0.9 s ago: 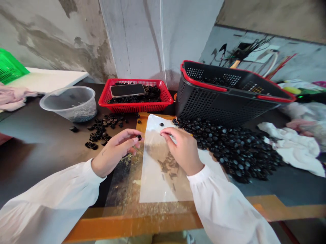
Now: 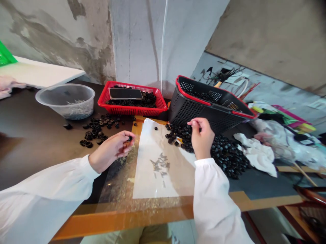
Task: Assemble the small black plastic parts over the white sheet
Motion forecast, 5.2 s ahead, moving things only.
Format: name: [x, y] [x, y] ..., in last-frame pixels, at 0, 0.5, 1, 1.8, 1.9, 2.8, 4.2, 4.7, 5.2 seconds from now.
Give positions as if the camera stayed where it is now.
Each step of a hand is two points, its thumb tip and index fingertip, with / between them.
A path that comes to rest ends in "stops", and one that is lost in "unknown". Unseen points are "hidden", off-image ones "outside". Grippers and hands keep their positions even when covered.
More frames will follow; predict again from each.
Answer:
small black plastic cap: [156, 129] [151, 132] [143, 137] [139, 141] stops
left hand: [131, 140]/[133, 138] [134, 139]/[135, 139] [135, 136]/[138, 136] [140, 143]/[142, 139] [140, 143]/[140, 139] [139, 145]/[138, 141] [129, 134]/[135, 135] [137, 146]/[142, 139] [138, 146]/[141, 138]
right hand: [191, 122]/[188, 122] [157, 132]/[153, 134] [146, 134]/[145, 134] [141, 139]/[141, 140] [143, 138]/[141, 139] [142, 143]/[143, 134] [138, 147]/[136, 140] [138, 149]/[135, 142] [140, 145]/[138, 138]

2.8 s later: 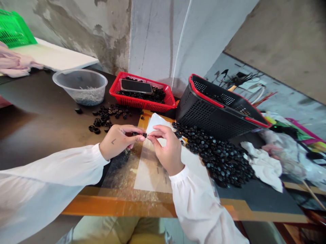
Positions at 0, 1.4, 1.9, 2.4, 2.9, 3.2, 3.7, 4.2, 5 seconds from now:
small black plastic ring: [134, 134] [135, 127] [139, 135] [139, 133] [139, 131] [141, 135] [142, 134] stops
left hand: [146, 137]/[145, 134] [137, 125]/[143, 128] [144, 139]/[149, 133] [144, 139]/[148, 131] [140, 132]/[141, 126] [140, 135]/[144, 130] [142, 135]/[145, 130] [142, 137]/[145, 131] [144, 138]/[143, 133]
right hand: [149, 136]/[151, 127] [145, 139]/[143, 133] [144, 141]/[142, 135] [148, 138]/[145, 131] [145, 139]/[146, 135] [142, 141]/[141, 136] [143, 141]/[140, 136] [144, 139]/[142, 138] [148, 137]/[149, 135]

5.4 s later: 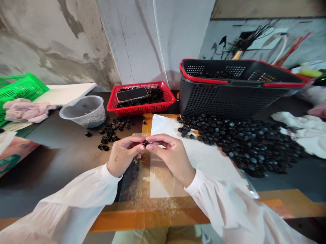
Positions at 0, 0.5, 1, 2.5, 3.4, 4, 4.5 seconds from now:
bunch of black plastic rings: [111, 132] [111, 132] [111, 132] [111, 132] [118, 129] [115, 138] [110, 139]
left hand: [146, 144]/[145, 140] [147, 145]/[146, 141] [146, 148]/[148, 141] [140, 140]/[144, 134] [122, 125]/[120, 123] [110, 130]/[110, 127] [102, 126]/[111, 124]
right hand: [147, 145]/[147, 138] [147, 145]/[153, 133] [147, 149]/[140, 138] [169, 126]/[165, 118] [136, 127]/[133, 118] [117, 131]/[112, 126] [116, 130]/[111, 124]

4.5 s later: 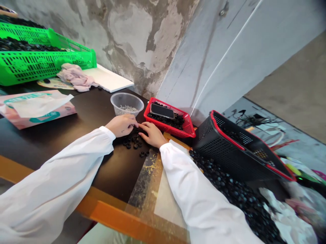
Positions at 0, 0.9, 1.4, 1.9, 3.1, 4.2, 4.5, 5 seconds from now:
bunch of black plastic caps: hidden hidden hidden [163, 152] [161, 150] [160, 153] [161, 152] [156, 153]
bunch of black plastic rings: [132, 139] [131, 139] [135, 146] [132, 139] stops
left hand: [132, 124]/[138, 126] [132, 122]/[137, 126] [139, 139]/[140, 140] [145, 140]/[145, 139] [146, 138]/[147, 138] unknown
right hand: [139, 133]/[137, 126] [150, 138]/[149, 135] [156, 154]/[153, 150] [185, 148]/[180, 141] [155, 153]/[155, 140] [160, 144]/[162, 135] [158, 159]/[158, 143] [151, 158]/[150, 148]

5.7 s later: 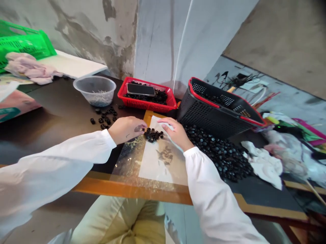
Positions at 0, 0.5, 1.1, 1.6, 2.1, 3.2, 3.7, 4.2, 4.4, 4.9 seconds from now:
bunch of black plastic rings: [105, 117] [105, 117] [105, 117] [111, 123] [113, 129] [120, 130] stops
left hand: [144, 131]/[145, 128] [144, 130]/[145, 129] [132, 121]/[135, 121] [114, 109]/[119, 105] [123, 113]/[122, 102] [176, 173]/[182, 182] unknown
right hand: [160, 126]/[156, 124] [166, 134]/[164, 134] [164, 136]/[162, 133] [163, 135]/[161, 131] [162, 134]/[159, 131] [161, 135]/[160, 132] [160, 134]/[160, 131] [165, 132]/[163, 130] [167, 130]/[165, 127] [166, 130]/[163, 129]

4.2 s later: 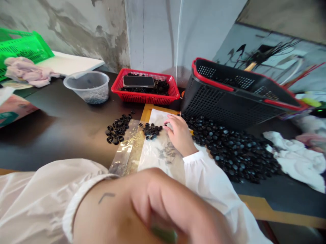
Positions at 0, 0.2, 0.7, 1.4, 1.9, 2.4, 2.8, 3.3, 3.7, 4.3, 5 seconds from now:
small black plastic cap: hidden hidden hidden hidden [164, 125] [155, 132] [156, 130] [155, 131] stops
left hand: outside/[167, 222] [165, 152]/[166, 158] [158, 148]/[160, 148] [157, 147]/[158, 148] [153, 134]/[153, 133] [152, 132]/[153, 131] [150, 128]/[153, 125] [150, 131]/[153, 130] [149, 132]/[153, 131] stops
right hand: [165, 127]/[163, 125] [169, 125]/[166, 122] [167, 125]/[164, 124] [168, 123]/[165, 124] [161, 127]/[165, 123] [152, 134]/[157, 131] [154, 132]/[156, 128] [152, 132]/[155, 130] [153, 132]/[154, 130] [153, 131]/[154, 131] [155, 128]/[152, 134]

